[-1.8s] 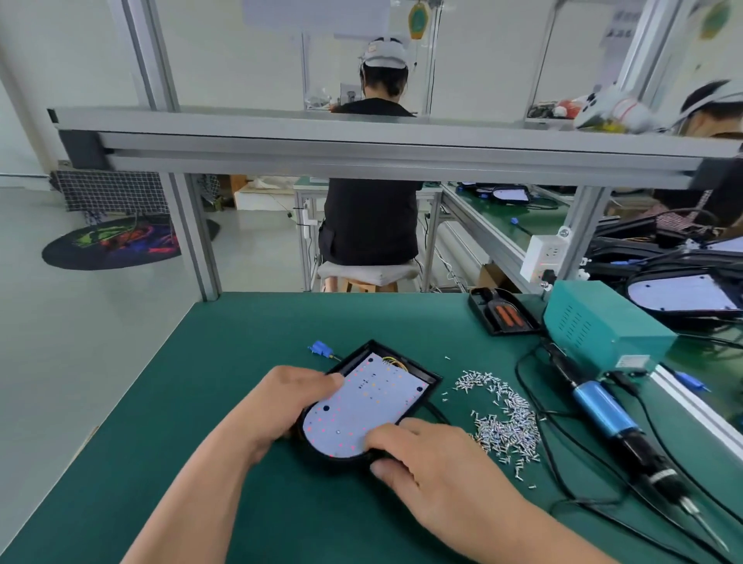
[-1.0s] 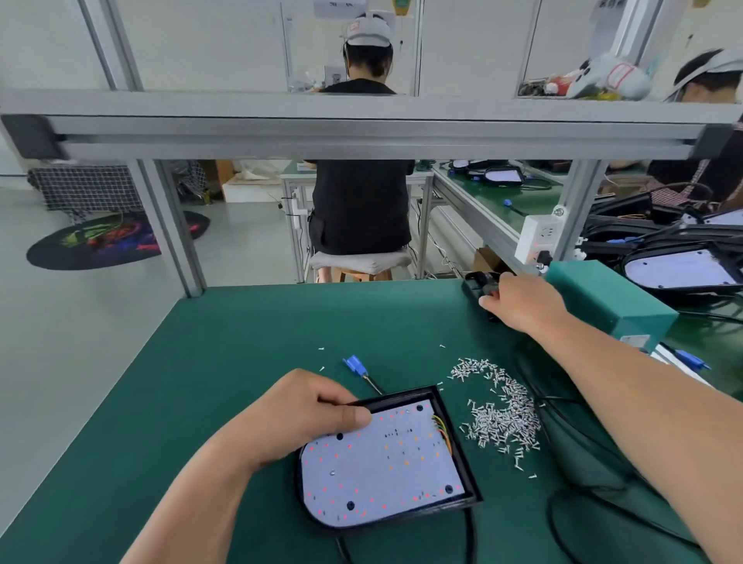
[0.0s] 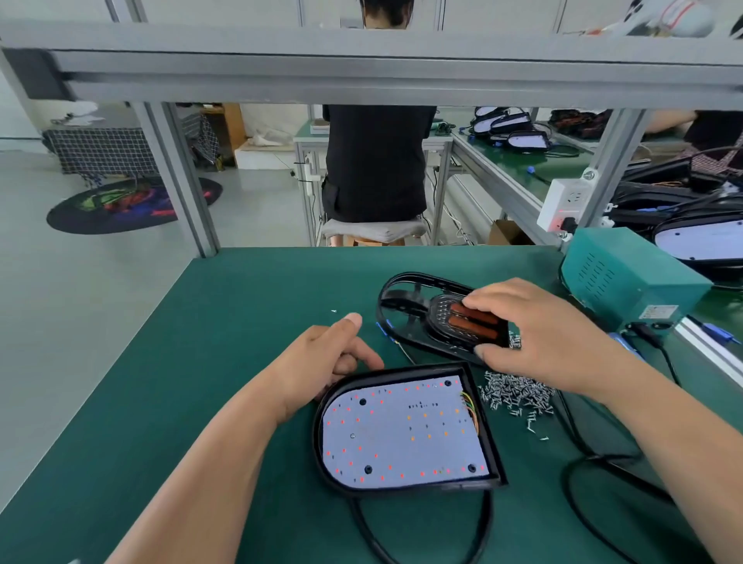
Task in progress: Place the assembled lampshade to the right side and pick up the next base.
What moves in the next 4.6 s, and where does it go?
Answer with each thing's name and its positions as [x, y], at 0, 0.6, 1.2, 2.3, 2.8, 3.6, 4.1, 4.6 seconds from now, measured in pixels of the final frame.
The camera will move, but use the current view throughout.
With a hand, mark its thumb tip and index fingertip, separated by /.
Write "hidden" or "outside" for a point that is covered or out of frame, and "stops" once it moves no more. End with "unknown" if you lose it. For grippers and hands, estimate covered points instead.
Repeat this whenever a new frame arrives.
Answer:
black lamp base with white LED board: [403, 430] [401, 436] [404, 449] [450, 479] stops
black lamp cover with orange reflectors: [447, 317] [406, 426] [410, 440] [456, 460] stops
blue and black electric screwdriver: [627, 345] [627, 345] [627, 345] [621, 354] [648, 311] [576, 293] [575, 296] [577, 313]
left hand: [355, 312]/[381, 362] [365, 320]/[385, 370] [394, 386]/[380, 398] [372, 333]/[382, 343] [386, 345]/[388, 350] [421, 376]/[428, 373] [421, 374]/[432, 370] [428, 366]/[426, 385]
right hand: [480, 353]/[467, 305] [458, 446]/[424, 406] [463, 460]/[422, 418] [622, 386]/[653, 391] [618, 315]/[608, 318] [612, 253]/[553, 268] [578, 259]/[558, 274] [562, 275]/[566, 276]

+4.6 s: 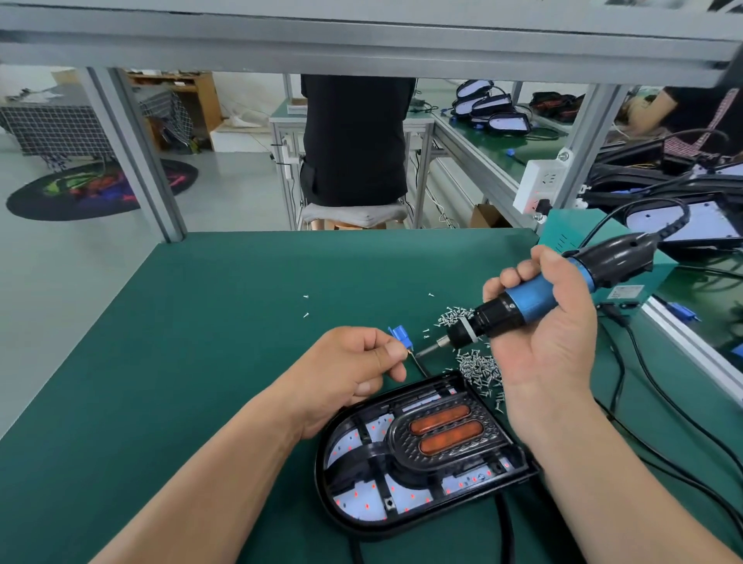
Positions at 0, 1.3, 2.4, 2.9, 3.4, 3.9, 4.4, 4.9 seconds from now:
blue and black electric screwdriver: [543, 293] [534, 287] [570, 276] [569, 275] [556, 282] [529, 275] [548, 283] [557, 288]
small silver screw: [410, 352] [407, 353] [453, 385] [457, 386] [457, 388] [456, 390] [459, 397] hidden
left hand: [398, 350]/[396, 369] [398, 365]/[394, 353] [407, 389]/[387, 399] [412, 387]/[391, 393] [409, 385]/[388, 396] [410, 387]/[386, 396] [414, 391]/[390, 399] [348, 336]/[358, 318]
right hand: [530, 255]/[535, 256] [537, 243]/[527, 256] [571, 227]/[550, 240] [558, 229]/[542, 233] [536, 239]/[520, 237] [495, 242]/[505, 254] [516, 257]/[502, 230] [555, 247]/[548, 251]

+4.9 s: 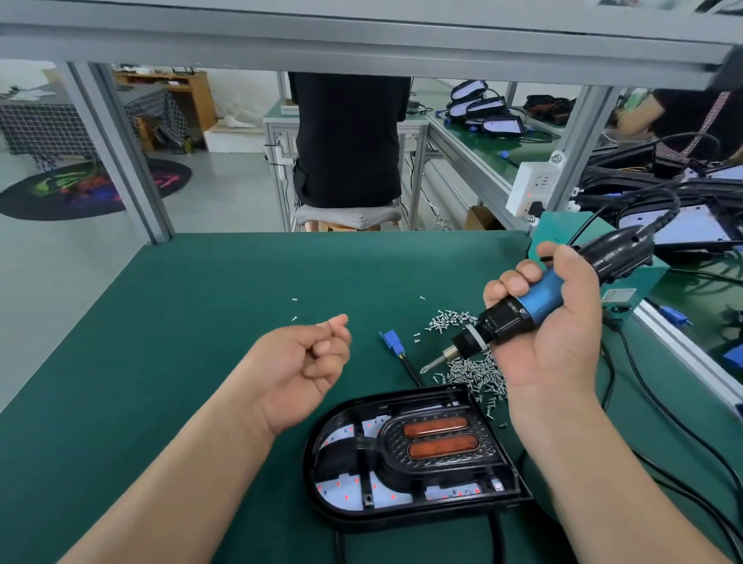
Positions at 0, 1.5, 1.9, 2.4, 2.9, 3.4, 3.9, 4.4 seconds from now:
blue and black electric screwdriver: [548, 293] [521, 293] [512, 272] [507, 276] [501, 267] [507, 269] [505, 269] [499, 265]
small silver screw: hidden hidden [374, 351] [380, 348] [382, 344] [376, 333] stops
left hand: [336, 341]/[346, 322] [364, 357]/[372, 352] [369, 361]/[372, 352] [378, 361]/[378, 359] [377, 350]/[375, 364] [370, 334]/[373, 350] [370, 340]/[377, 352] [370, 339]/[369, 352]
right hand: [546, 251]/[538, 255] [518, 250]/[514, 255] [510, 229]/[511, 239] [503, 233]/[503, 242] [506, 220]/[495, 234] [527, 221]/[506, 232] stops

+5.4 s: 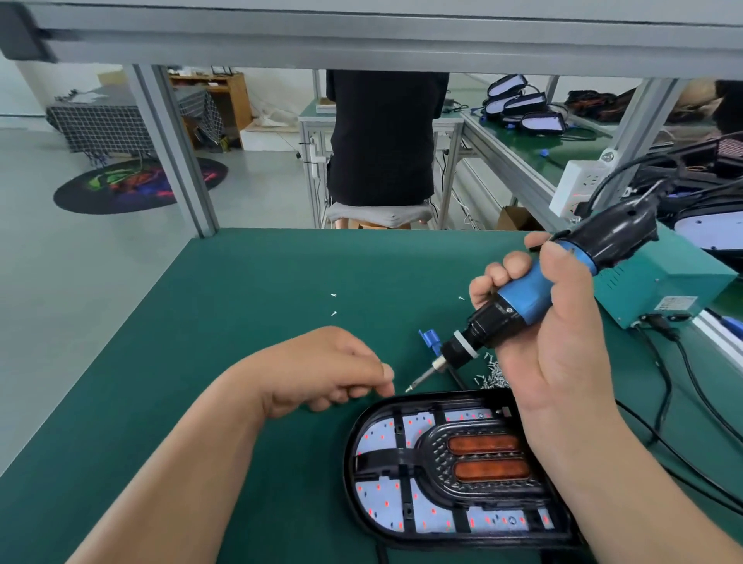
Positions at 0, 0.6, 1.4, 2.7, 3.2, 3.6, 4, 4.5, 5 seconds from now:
blue and black electric screwdriver: [539, 288] [512, 304] [480, 313] [550, 288] [563, 284] [568, 282] [575, 281] [576, 279] [568, 277]
small silver screw: [409, 390] [404, 426] [391, 438] hidden hidden hidden hidden hidden hidden
left hand: [390, 377]/[381, 401] [400, 404]/[391, 411] [405, 403]/[376, 414] [400, 334]/[407, 352] [410, 353]/[426, 353] [412, 350]/[408, 351] [417, 350]/[419, 354] [420, 364]/[425, 356] [418, 358]/[415, 343]
right hand: [532, 249]/[526, 245] [494, 275]/[482, 252] [441, 300]/[439, 271] [544, 254]/[542, 240] [555, 249]/[554, 233] [563, 246]/[562, 231] [572, 243]/[572, 231] [573, 241]/[574, 228] [565, 237]/[566, 240]

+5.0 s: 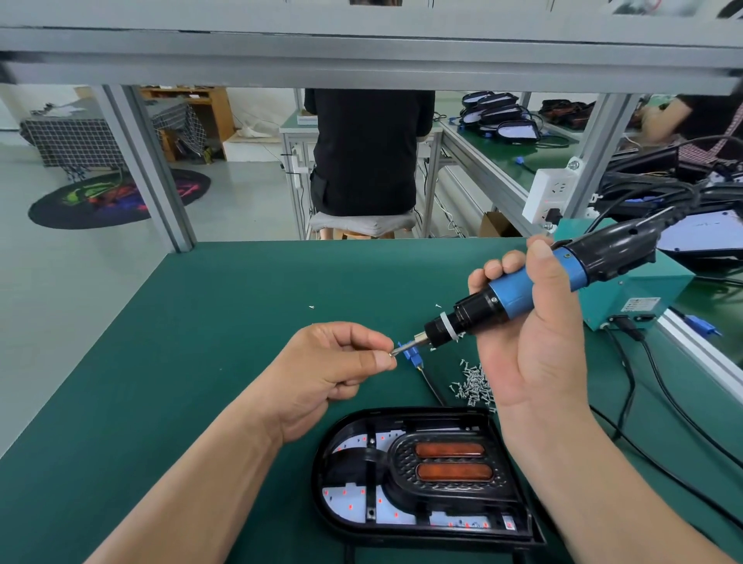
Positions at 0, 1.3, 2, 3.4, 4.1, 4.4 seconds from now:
black lamp base with white LED board: [421, 479] [421, 494] [417, 501] [416, 499] [413, 479] [413, 479]
black lamp cover with orange reflectors: [426, 463] [426, 474] [420, 480] [420, 479] [417, 461] [417, 461]
blue and black electric screwdriver: [529, 285] [471, 337] [453, 359] [486, 330] [534, 301] [544, 298]
small silver screw: [391, 355] [377, 507] [367, 516] [362, 511] stops
left hand: [391, 368]/[389, 354] [390, 412]/[375, 423] [392, 413]/[372, 423] [391, 405]/[371, 420] [374, 342]/[382, 349] [381, 364]/[393, 354]
right hand: [524, 247]/[527, 249] [438, 315]/[423, 290] [419, 340]/[399, 316] [474, 290]/[457, 274] [532, 261]/[523, 257] [545, 257]/[539, 252]

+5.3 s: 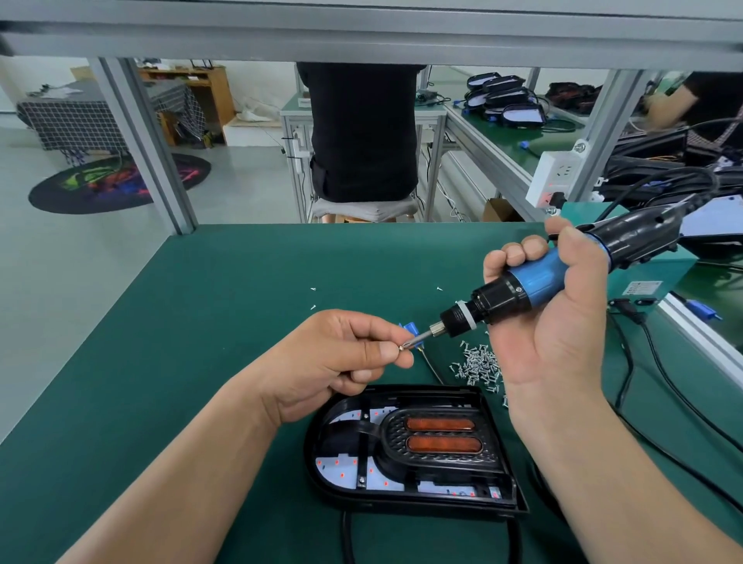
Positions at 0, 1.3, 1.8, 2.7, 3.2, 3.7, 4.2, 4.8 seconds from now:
blue and black electric screwdriver: [548, 273] [530, 275] [551, 274] [620, 309] [606, 321] [599, 330] [584, 343] [582, 351]
small silver screw: [402, 348] [400, 351] [410, 353] [495, 481] [497, 491] [496, 501] [497, 513] [498, 519]
left hand: [393, 357]/[409, 348] [390, 355]/[403, 346] [379, 339]/[389, 349] [408, 378]/[389, 387] [407, 376]/[388, 388] [423, 391]/[384, 400] stops
right hand: [550, 234]/[542, 228] [537, 228]/[523, 238] [567, 226]/[544, 241] [619, 271]/[563, 258] [598, 290]/[541, 274] [591, 304]/[530, 284] [567, 319]/[527, 311] [571, 322]/[501, 302]

